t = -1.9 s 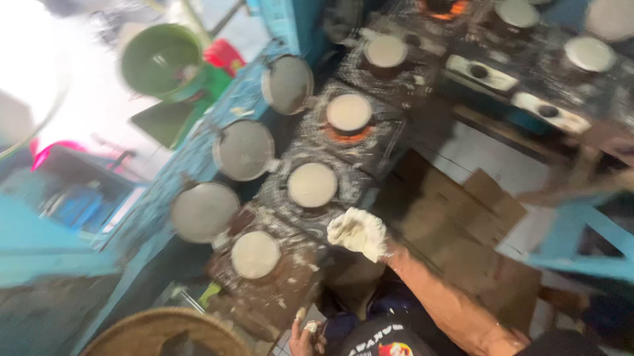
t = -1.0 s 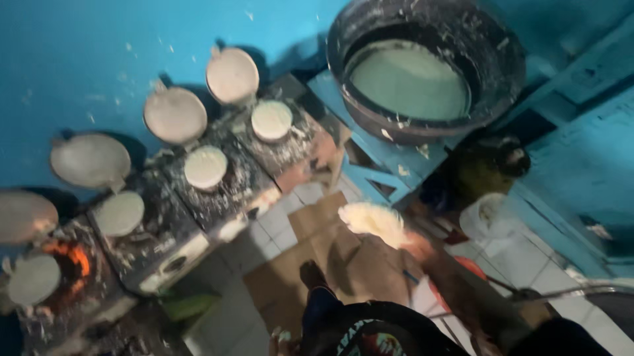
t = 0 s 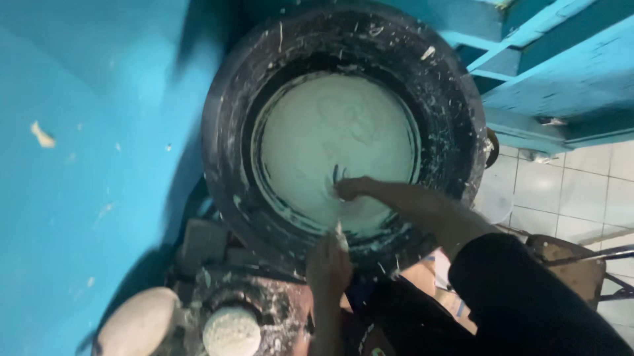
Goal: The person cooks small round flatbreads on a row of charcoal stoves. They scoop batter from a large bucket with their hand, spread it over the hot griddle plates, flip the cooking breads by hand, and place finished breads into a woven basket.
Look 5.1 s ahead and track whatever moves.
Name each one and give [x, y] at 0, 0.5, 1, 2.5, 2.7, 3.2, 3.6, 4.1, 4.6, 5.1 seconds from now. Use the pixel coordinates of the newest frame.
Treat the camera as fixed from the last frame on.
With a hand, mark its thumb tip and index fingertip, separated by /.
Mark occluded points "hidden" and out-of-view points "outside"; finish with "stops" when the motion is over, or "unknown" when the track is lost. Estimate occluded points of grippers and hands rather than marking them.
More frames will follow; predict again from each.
round thin flatbread: [232, 332] [232, 332] [232, 332] [232, 332] [232, 332] [232, 332] [234, 327] [241, 319] [228, 313] [236, 316]
lump of sticky white dough: [431, 147] [426, 153] [419, 159] [300, 292] [329, 214] [350, 164] [348, 193] [319, 327] [372, 355] [339, 302]
left hand: [340, 244]/[335, 231] [350, 245]/[337, 226] [342, 238]/[336, 220] outside/[459, 344] outside/[409, 345] [263, 309]/[223, 323] [253, 334]/[219, 330] [236, 329]/[228, 324] [236, 322]/[226, 317] [256, 329]/[240, 321]
right hand: [337, 189]/[334, 181] [336, 198]/[338, 193] [416, 135]/[410, 119] outside [416, 259]/[360, 242] [356, 151]/[325, 144] [346, 195]/[318, 198] [321, 309]/[293, 307] [367, 340]/[346, 344] [326, 303]/[308, 300]

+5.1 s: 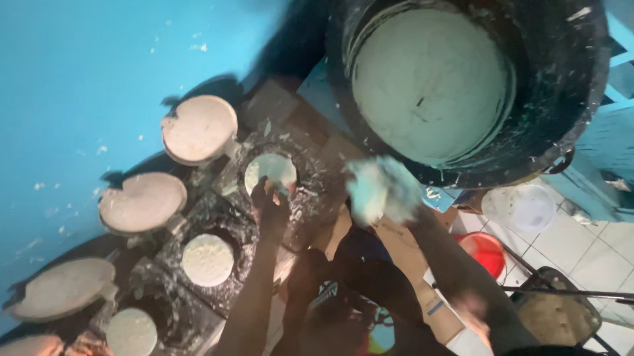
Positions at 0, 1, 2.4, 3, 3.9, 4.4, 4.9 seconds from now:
round thin flatbread: [270, 175] [217, 252] [212, 260] [210, 258] [136, 326] [120, 344] [134, 333]
lump of sticky white dough: [382, 190] [281, 161] [310, 154] [296, 218] [211, 259] [221, 264] [216, 244]
left hand: [282, 195]/[272, 181] [228, 276]/[223, 264] [243, 245]/[215, 249] [240, 253]/[215, 254] [164, 343]/[154, 333] [151, 355]/[128, 343] [156, 336]/[146, 333]
right hand: [373, 183]/[352, 179] [281, 180]/[278, 162] [312, 151]/[305, 139] [300, 213]/[281, 210] [209, 280]/[194, 270] [221, 283]/[208, 272] [213, 264]/[202, 249]

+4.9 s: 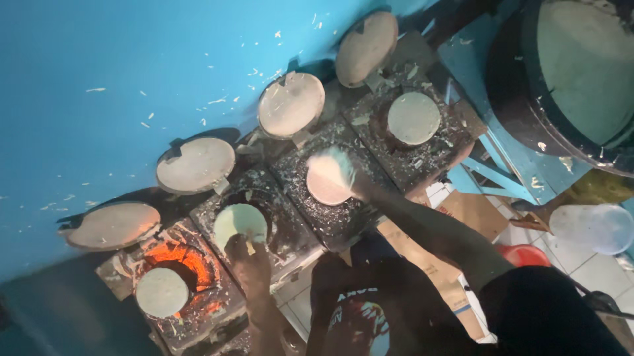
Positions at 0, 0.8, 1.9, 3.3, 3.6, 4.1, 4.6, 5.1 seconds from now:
round thin flatbread: [241, 227] [243, 224] [236, 228] outside outside outside outside outside
lump of sticky white dough: [333, 167] [348, 138] [307, 180] [250, 198] [263, 193] [262, 186] [269, 145] [278, 183]
left hand: [255, 238]/[246, 233] [254, 224]/[244, 223] [261, 218]/[244, 219] outside outside outside outside [204, 288]/[168, 274]
right hand: [324, 185]/[317, 168] [335, 156]/[325, 138] [304, 160]/[282, 179] [245, 211]/[238, 202] [271, 207]/[264, 198] [257, 203]/[250, 193] [267, 170]/[262, 159] [269, 186]/[260, 190]

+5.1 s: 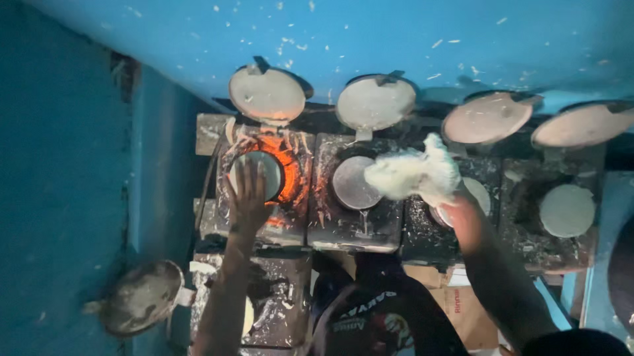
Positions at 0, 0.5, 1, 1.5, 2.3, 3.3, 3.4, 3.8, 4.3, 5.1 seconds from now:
round thin flatbread: [256, 176] [255, 173] [255, 173] [161, 278] [226, 311] [228, 309] [230, 307] [223, 311] outside outside
lump of sticky white dough: [416, 173] [415, 199] [399, 195] [286, 170] [267, 167] [266, 110] [270, 133] [316, 133] [304, 245] [238, 267]
left hand: [274, 202]/[261, 169] [280, 191]/[260, 175] [277, 189]/[253, 173] [196, 296]/[184, 285] [264, 319]/[250, 303] [274, 324]/[248, 310] [277, 324]/[250, 311] [263, 318]/[243, 311] outside outside
right hand: [407, 169]/[391, 166] [403, 197]/[386, 192] [394, 192]/[376, 188] [286, 173]/[272, 167] [267, 184]/[259, 172] [257, 91]/[257, 103] [252, 126]/[255, 122] [318, 126]/[310, 121] [290, 227]/[279, 240] [245, 275]/[232, 260]

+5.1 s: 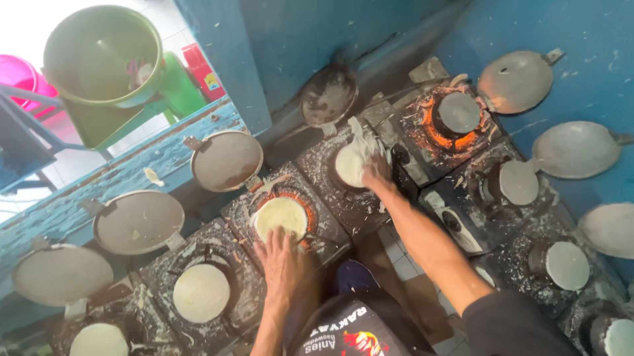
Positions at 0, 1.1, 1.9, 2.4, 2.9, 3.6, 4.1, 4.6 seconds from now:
round thin flatbread: [280, 221] [275, 226] [270, 211] [200, 287] [198, 294] stops
lump of sticky white dough: [359, 158] [360, 150] [399, 170] [277, 204] [285, 204] [291, 208] [314, 173] [321, 205]
left hand: [300, 249]/[288, 233] [294, 257]/[284, 241] [272, 225]/[264, 218] [211, 304]/[206, 291] [220, 332]/[203, 309] [228, 330]/[219, 313] [231, 354]/[221, 332] [277, 283]/[270, 262]
right hand: [358, 168]/[359, 151] [359, 155]/[353, 152] [408, 148]/[382, 157] [274, 215]/[267, 206] [296, 207]/[269, 187] [282, 217]/[265, 200] [308, 176]/[302, 161] [321, 186]/[310, 180]

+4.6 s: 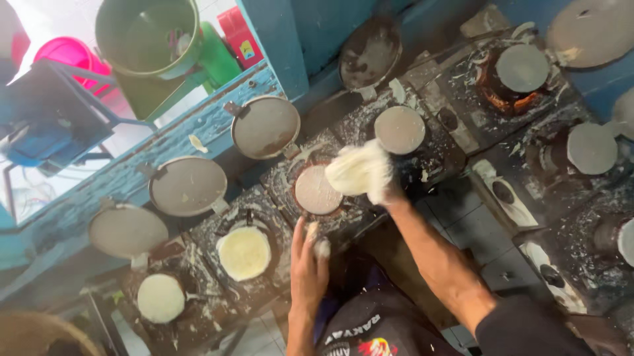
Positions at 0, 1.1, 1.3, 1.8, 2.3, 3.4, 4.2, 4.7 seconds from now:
lump of sticky white dough: [361, 171] outside outside hidden hidden outside outside outside
left hand: [316, 246]/[310, 225] outside outside outside outside outside outside [310, 276]/[299, 267]
right hand: [361, 150]/[349, 145] outside outside outside outside outside outside outside

